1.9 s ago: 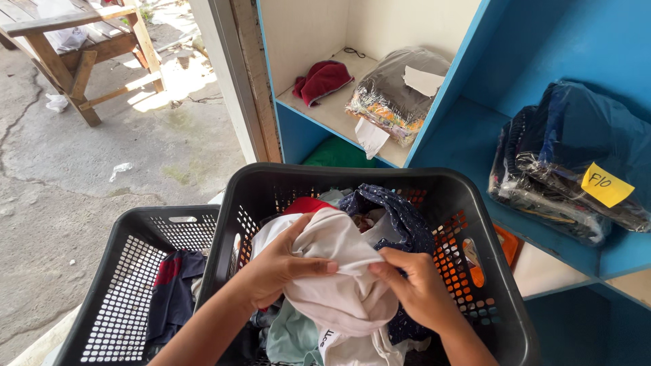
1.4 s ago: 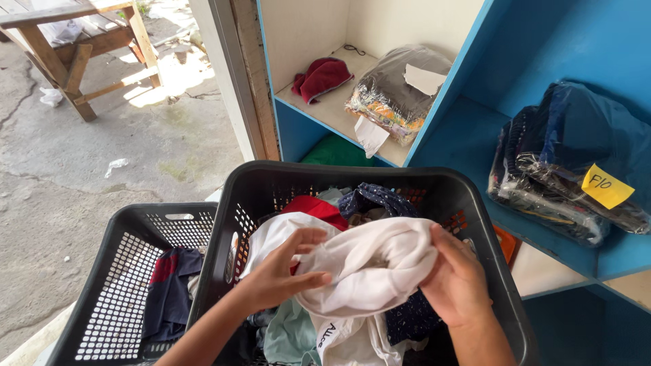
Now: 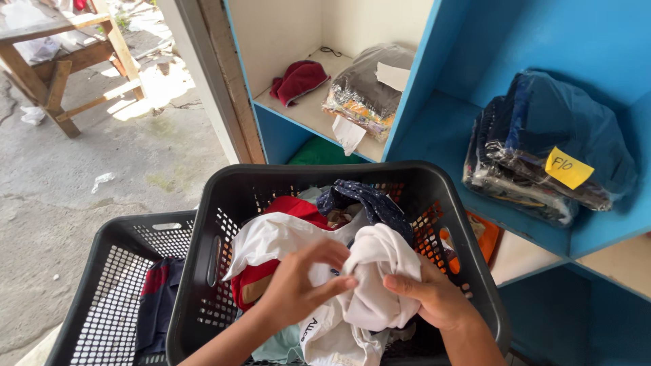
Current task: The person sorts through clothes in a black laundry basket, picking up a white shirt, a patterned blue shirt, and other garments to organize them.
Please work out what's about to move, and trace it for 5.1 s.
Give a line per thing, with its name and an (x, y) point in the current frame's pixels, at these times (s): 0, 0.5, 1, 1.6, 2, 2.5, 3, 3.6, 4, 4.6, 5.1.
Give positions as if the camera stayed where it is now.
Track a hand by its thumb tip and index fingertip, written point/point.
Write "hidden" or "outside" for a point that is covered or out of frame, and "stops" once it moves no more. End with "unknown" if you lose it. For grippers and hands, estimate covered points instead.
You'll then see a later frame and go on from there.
small white garment: (378, 277) (313, 270) (324, 269) (335, 235) (345, 243) (411, 202) (339, 247) (368, 258) (359, 245) (361, 201) (354, 223)
left hand: (347, 286)/(339, 262) (287, 218)/(308, 225) (324, 263)/(307, 214) (304, 223)/(313, 208) (330, 234)/(334, 195) (320, 251)/(320, 223) (316, 260)/(322, 248) (389, 312)/(350, 233) (340, 268)/(335, 243) (234, 216)/(232, 198) (282, 246)/(269, 245)
right hand: (390, 277)/(371, 252) (370, 248)/(377, 226) (346, 246)/(343, 252) (373, 240)/(366, 201) (357, 235)/(357, 195) (503, 160)/(509, 137) (346, 308)/(356, 259) (373, 304)/(379, 284) (380, 278)/(378, 257) (465, 174)/(471, 151) (425, 198)/(406, 180)

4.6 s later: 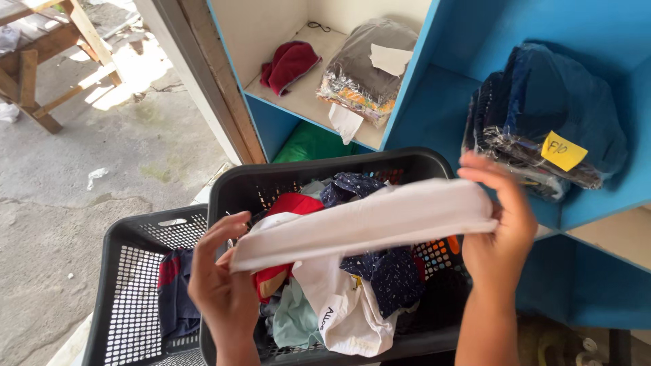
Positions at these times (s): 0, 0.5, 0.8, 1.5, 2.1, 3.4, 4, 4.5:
small white garment: (364, 224) (356, 228) (358, 169) (343, 233) (355, 266) (336, 287) (317, 259) (359, 265)
left hand: (243, 246)/(239, 230) (288, 255)/(276, 255) (255, 202)/(251, 197) (329, 285)/(328, 270) (345, 293)/(345, 271) (294, 260)/(312, 257) (250, 263)/(270, 239) (337, 288)/(338, 262)
right hand: (461, 189)/(466, 169) (422, 200)/(403, 185) (461, 165)/(455, 162) (358, 287)/(354, 274) (379, 253)/(388, 233) (341, 288)/(345, 260) (361, 265)/(353, 257) (406, 246)/(388, 239)

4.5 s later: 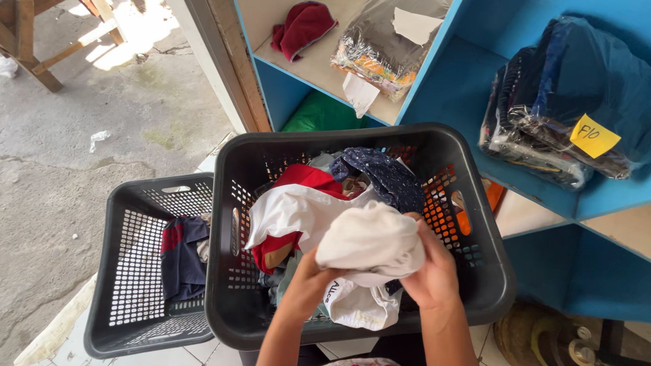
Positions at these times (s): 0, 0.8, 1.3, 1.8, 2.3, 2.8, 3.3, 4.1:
small white garment: (369, 244) (348, 268) (386, 256) (341, 277) (365, 263) (389, 259) (412, 237) (353, 247)
left hand: (345, 265)/(347, 240) (318, 251)/(331, 244) (348, 261)/(342, 250) (320, 245)/(334, 246) (351, 260)/(333, 228) (329, 246)/(325, 240) (388, 290)/(364, 224) (293, 250)/(296, 234)
right hand: (422, 228)/(402, 219) (394, 241)/(384, 243) (418, 232)/(407, 234) (380, 271)/(388, 246) (412, 240)/(407, 241) (448, 231)/(452, 216) (425, 238)/(413, 226) (436, 211)/(453, 187)

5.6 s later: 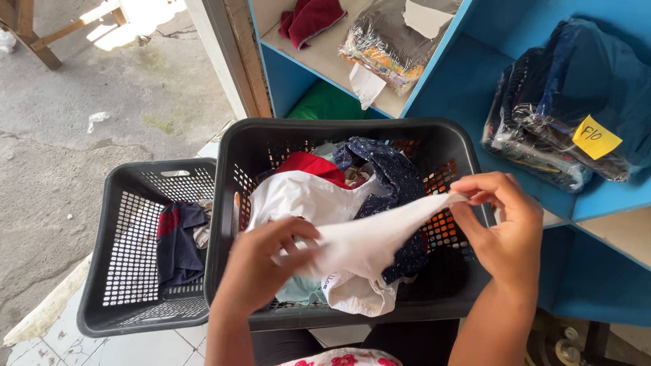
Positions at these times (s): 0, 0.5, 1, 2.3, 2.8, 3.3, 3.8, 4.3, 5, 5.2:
small white garment: (371, 239) (388, 240) (378, 269) (356, 228) (244, 259) (198, 219) stops
navy speckled button-up shirt: (397, 183) (397, 183) (397, 183) (397, 183) (397, 183) (397, 183) (397, 183) (397, 183) (426, 208) (468, 228)
left hand: (308, 247)/(312, 235) (310, 254)/(314, 230) (362, 244)/(364, 234) (321, 267)/(279, 215) (140, 271)/(151, 256) (183, 251)/(179, 245) (156, 260)/(152, 235) (334, 260)/(331, 227) (397, 264)/(400, 228) (433, 257)/(397, 201)
right hand: (450, 197)/(457, 183) (489, 222)/(499, 223) (410, 245)/(409, 239) (322, 235)/(323, 218) (215, 286)/(212, 255) (188, 286)/(171, 268) (193, 265)/(174, 257) (371, 253)/(374, 228) (465, 261)/(481, 259) (529, 266)/(547, 263)

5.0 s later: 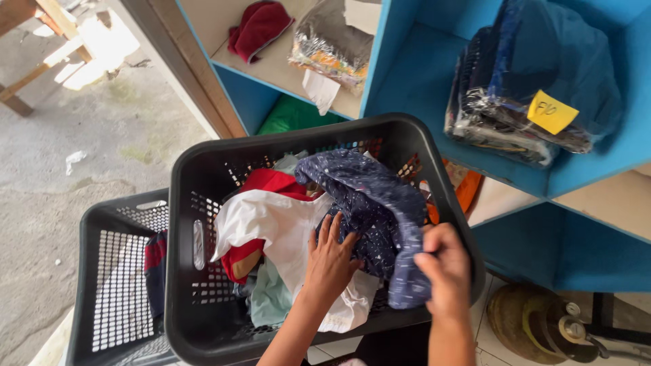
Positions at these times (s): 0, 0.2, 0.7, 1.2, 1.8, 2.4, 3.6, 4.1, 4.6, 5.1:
navy speckled button-up shirt: (376, 208) (413, 225) (367, 243) (327, 212) (353, 286) (314, 217) (322, 228) (329, 228) (330, 230) (322, 229)
left hand: (361, 266)/(358, 231) (386, 257)/(347, 206) (275, 208)/(272, 206) (328, 270)/(317, 208) (318, 266)/(322, 260) (243, 216)/(205, 199) (311, 254)/(312, 230) (309, 256)/(308, 226) (317, 253)/(316, 230) (324, 246)/(313, 234)
right hand: (413, 257)/(427, 254) (461, 258)/(480, 251) (470, 239)/(500, 242) (406, 211)/(410, 201) (374, 309)/(373, 248) (362, 204)/(372, 180) (320, 229)/(328, 217) (317, 224)/(326, 219) (331, 221)/(337, 221) (330, 236)/(332, 241)

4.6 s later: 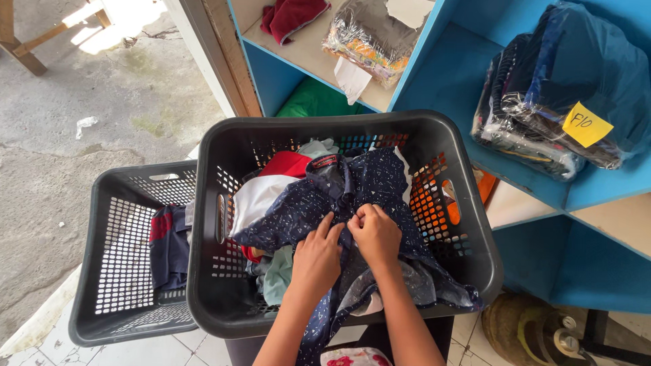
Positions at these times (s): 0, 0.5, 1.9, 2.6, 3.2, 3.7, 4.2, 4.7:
left hand: (338, 248)/(340, 224) (351, 240)/(341, 228) (345, 231)/(335, 219) (345, 235)/(339, 227) (341, 235)/(336, 229) (353, 249)/(342, 232) (346, 248)/(340, 229) (341, 248)/(338, 230)
right hand: (354, 217)/(360, 217) (354, 232)/(355, 237) (356, 225)/(355, 219) (353, 229)/(358, 228) (354, 235)/(358, 236) (363, 238)/(361, 240) (353, 236)/(359, 236) (350, 233)/(356, 231)

